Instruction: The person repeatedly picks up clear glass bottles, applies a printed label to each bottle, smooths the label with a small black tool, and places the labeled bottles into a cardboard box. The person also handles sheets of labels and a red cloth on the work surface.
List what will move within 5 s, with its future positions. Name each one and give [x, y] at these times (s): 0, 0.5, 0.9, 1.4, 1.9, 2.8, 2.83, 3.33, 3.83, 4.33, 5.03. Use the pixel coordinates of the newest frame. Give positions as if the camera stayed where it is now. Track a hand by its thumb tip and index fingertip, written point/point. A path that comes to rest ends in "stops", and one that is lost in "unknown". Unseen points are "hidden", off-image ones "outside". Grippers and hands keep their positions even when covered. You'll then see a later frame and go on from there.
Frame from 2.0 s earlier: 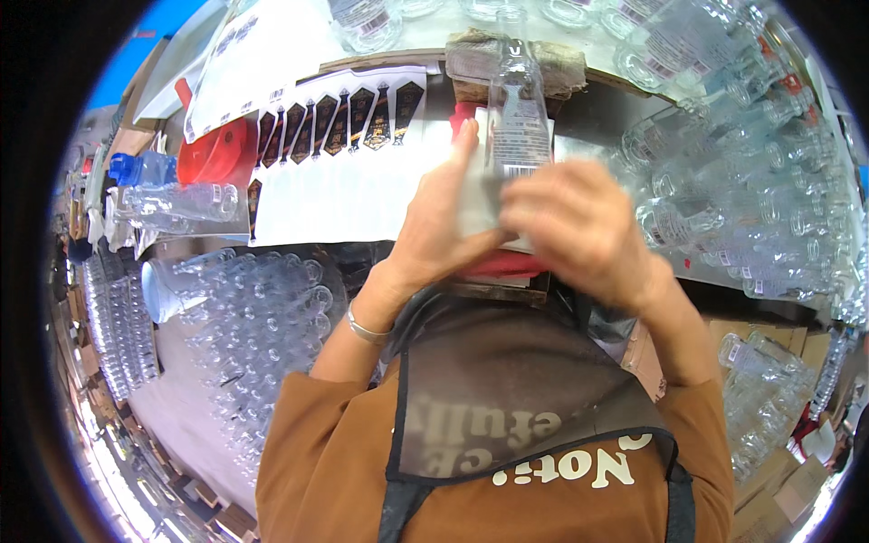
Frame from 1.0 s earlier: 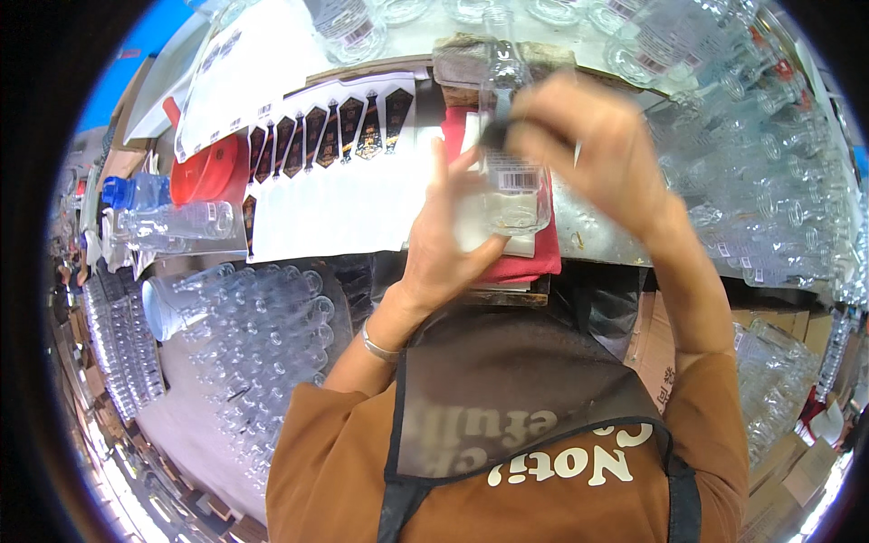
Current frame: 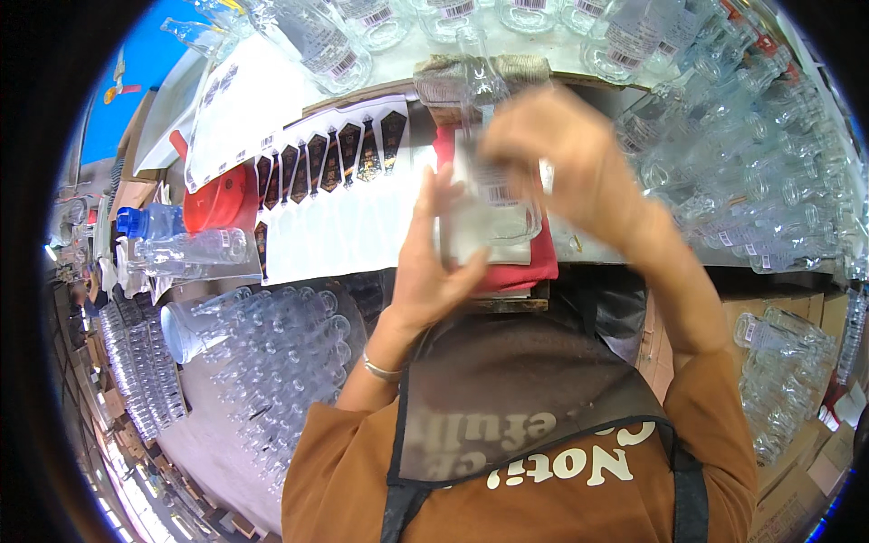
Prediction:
small black scraper: [492, 166] [673, 303] [730, 366] [760, 406] [757, 404] [748, 447] [750, 450] [692, 271] [542, 185] [541, 302] [588, 296]
clear glass bottle: [497, 156] [483, 166] [687, 337] [764, 377] stops
clear glass bottle: hidden hidden hidden [745, 428] [745, 428] [767, 425] [768, 427] [608, 252] [470, 164] [491, 162] [494, 162]
black and gold tie-shaped label: [368, 153] [368, 153] [368, 153] [368, 153] [368, 153] [368, 153] [368, 153] [368, 153] [368, 153] [368, 153] [361, 175]
left hand: [476, 247]/[425, 161] [470, 148]/[448, 109] [553, 334]/[544, 165] [626, 300]/[633, 230] [624, 292]/[643, 248] [600, 294]/[624, 256] [600, 296]/[623, 257] [557, 263]/[556, 169] [448, 109]/[446, 88] [491, 169]/[448, 122] [402, 232]/[375, 195]
right hand: [507, 166]/[499, 150] [516, 32]/[517, 38] [753, 369]/[755, 341] [791, 383]/[791, 384] [791, 379]/[806, 379] [784, 429]/[792, 430] [786, 431]/[795, 432] [721, 163]/[701, 106] [510, 97]/[505, 79] [518, 239]/[529, 172] [579, 230]/[582, 194]

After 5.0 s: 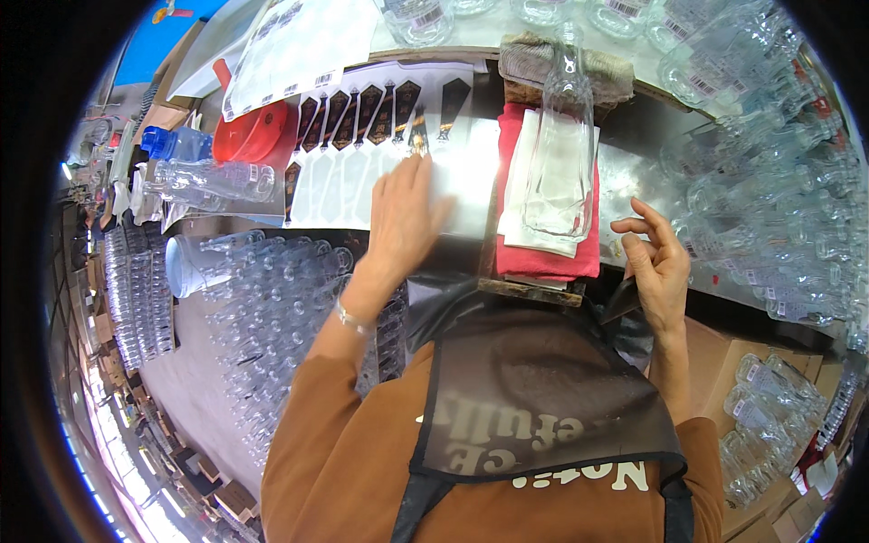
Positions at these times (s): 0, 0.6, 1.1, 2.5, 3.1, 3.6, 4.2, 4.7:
small black scraper: [621, 301] [637, 295] [626, 294] [604, 183] [606, 271] [605, 272] [611, 273] [614, 271]
black and gold tie-shaped label: [417, 133] [413, 203] [408, 202] [576, 164] stops
left hand: [447, 199]/[427, 156] [403, 193]/[410, 189] [403, 216]/[406, 209] [573, 162]/[567, 89] [557, 181]/[532, 123] [557, 185]/[533, 124] [553, 189]/[534, 126] [557, 190]/[538, 120]
right hand: [626, 235]/[634, 202] [643, 229]/[648, 204] [618, 234]/[631, 187] [581, 92]/[581, 106] [581, 185]/[579, 167] [581, 186]/[581, 168] [587, 187]/[585, 170] [593, 187]/[585, 171]

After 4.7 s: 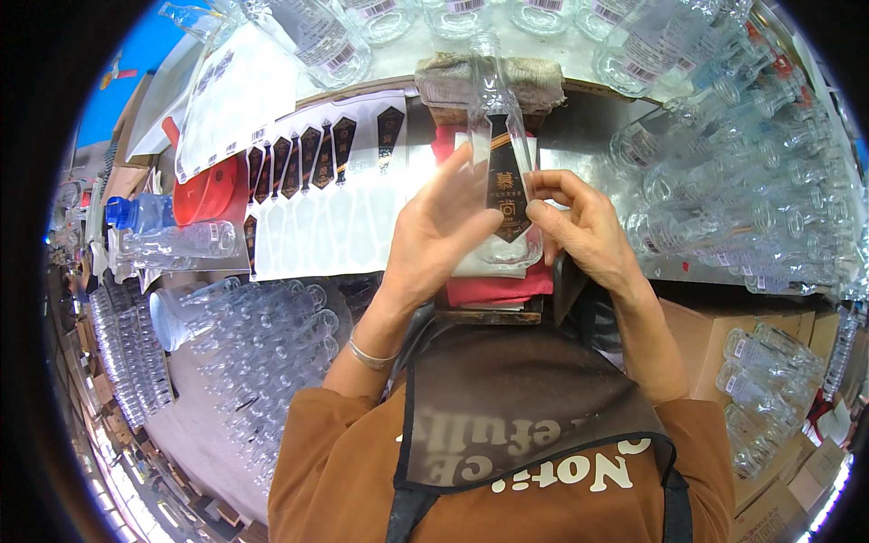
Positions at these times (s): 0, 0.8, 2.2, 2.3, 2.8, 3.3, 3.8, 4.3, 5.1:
small black scraper: [568, 285] [538, 108] [486, 154] [516, 87] [516, 274] [538, 258] [560, 179] [577, 109] [549, 192]
left hand: [494, 215]/[467, 144] [511, 182]/[461, 88] [512, 267]/[441, 155] [517, 268]/[441, 150] [501, 270]/[435, 159] [498, 267]/[429, 152] [504, 259]/[444, 156] [482, 158]/[456, 126] [476, 83]/[510, 115]
right hand: [533, 204]/[526, 185] [548, 104]/[544, 72] [509, 173]/[490, 151] [516, 135]/[500, 112] [541, 261]/[522, 248] [575, 257]/[552, 243] [513, 244]/[488, 224] [590, 94]/[583, 69] [502, 104]/[504, 142]

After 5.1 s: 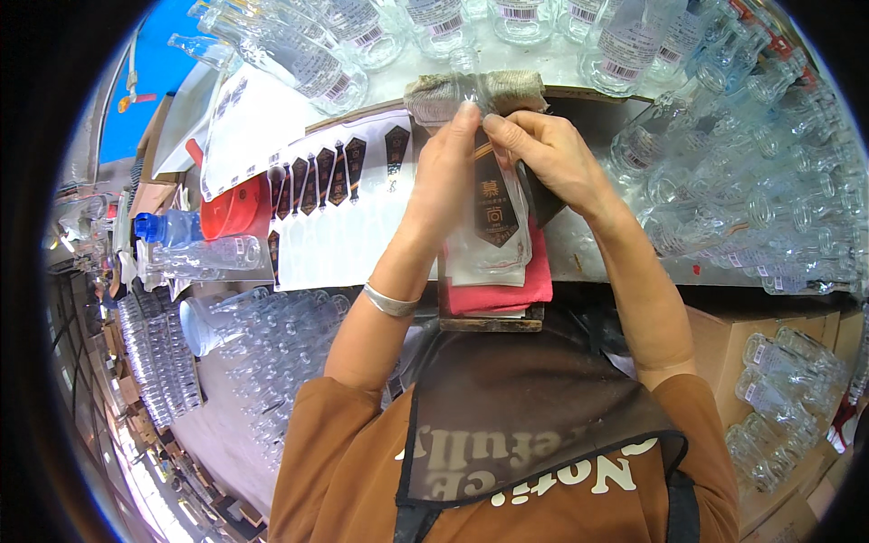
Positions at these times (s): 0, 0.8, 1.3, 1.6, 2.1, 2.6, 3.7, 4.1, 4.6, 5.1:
small black scraper: [543, 201] [493, 121] [497, 199] [498, 245] [524, 289] hidden hidden hidden hidden [559, 290]
black and gold tie-shaped label: [493, 197] [496, 192] [497, 189] [485, 182] [491, 191] [492, 182] [492, 185] [483, 178] hidden hidden
clear barcode label: hidden hidden hidden hidden hidden hidden [258, 157] [414, 129] [490, 185] [483, 188]
left hand: [462, 100]/[502, 127] [491, 237]/[432, 148] [511, 273]/[436, 179] [506, 273]/[426, 173] [510, 261]/[446, 175] [489, 261]/[437, 181] [266, 172]/[260, 152] [428, 217]/[413, 150] [489, 217]/[491, 161] [468, 206]/[468, 156]
right hand: [487, 118]/[499, 154] [510, 107]/[487, 72] [487, 258]/[460, 251] [515, 233]/[495, 217] [549, 279]/[527, 260] [546, 244]/[550, 205] [555, 246]/[558, 194] [519, 262]/[530, 190] [522, 261]/[531, 186] [521, 206]/[520, 191]

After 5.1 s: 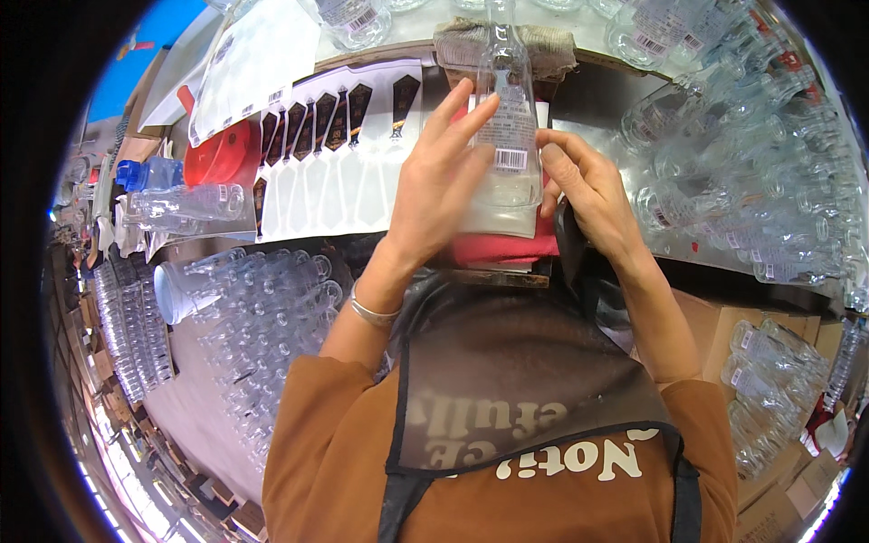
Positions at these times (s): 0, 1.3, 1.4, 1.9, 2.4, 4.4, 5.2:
small black scraper: [570, 247] [587, 167] [584, 161] [579, 86] [520, 60] [568, 44] [728, 468]
clear glass bottle: [505, 119] [506, 123] [507, 123] [509, 120] [515, 124] [504, 127] [750, 435]
clear barcode label: [505, 133] [508, 137] [508, 136] [511, 137] [520, 132] [504, 139] [685, 314]
left hand: [488, 149]/[493, 100] [509, 164]/[506, 102] [508, 162]/[505, 102] [510, 165]/[505, 99] [508, 216]/[440, 110] [456, 105]/[443, 78] [610, 316]/[620, 183]
right hand: [541, 156]/[535, 146] [603, 139]/[584, 127] [598, 141]/[585, 121] [578, 93]/[569, 59] [530, 65]/[521, 34] [578, 49]/[578, 27] [771, 420]/[786, 406]

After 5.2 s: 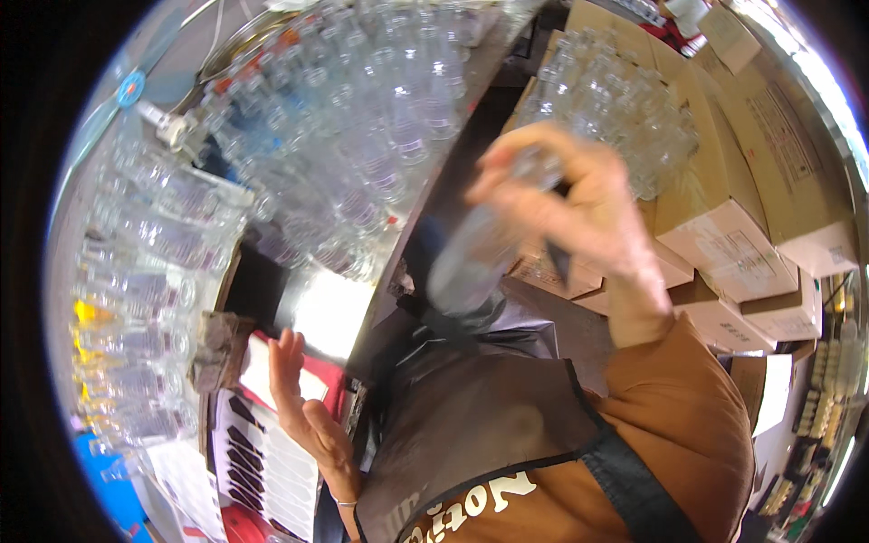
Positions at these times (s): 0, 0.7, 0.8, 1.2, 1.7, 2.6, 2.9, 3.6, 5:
small black scraper: [558, 258] [639, 172] [660, 166] [666, 194] [674, 200] [637, 126] [645, 155] [640, 175] [349, 383]
clear glass bottle: [486, 242] [619, 147] [626, 140] [626, 140] [626, 140] [626, 140] [626, 140] [619, 148] [481, 222]
clear glass bottle: hidden [641, 171] [641, 171] [643, 177] [648, 182] [398, 305] [394, 314] [388, 328] [268, 352]
clear barcode label: [430, 259] [615, 154] [627, 146] [627, 146] [627, 146] [627, 146] [627, 146] [619, 157] hidden
left hand: [309, 402]/[270, 338] [376, 317]/[346, 279] [375, 319]/[347, 281] [377, 330]/[354, 297] [400, 319]/[381, 280] [449, 331]/[407, 274] [441, 341]/[400, 283] [429, 354]/[391, 300] [267, 378]/[238, 380]
right hand: [488, 196]/[489, 160] [627, 118]/[640, 113] [656, 112]/[674, 99] [669, 150]/[676, 143] [673, 146]/[677, 142] [641, 100]/[639, 100] [640, 110]/[652, 111] [632, 126]/[646, 123] [295, 377]/[272, 346]

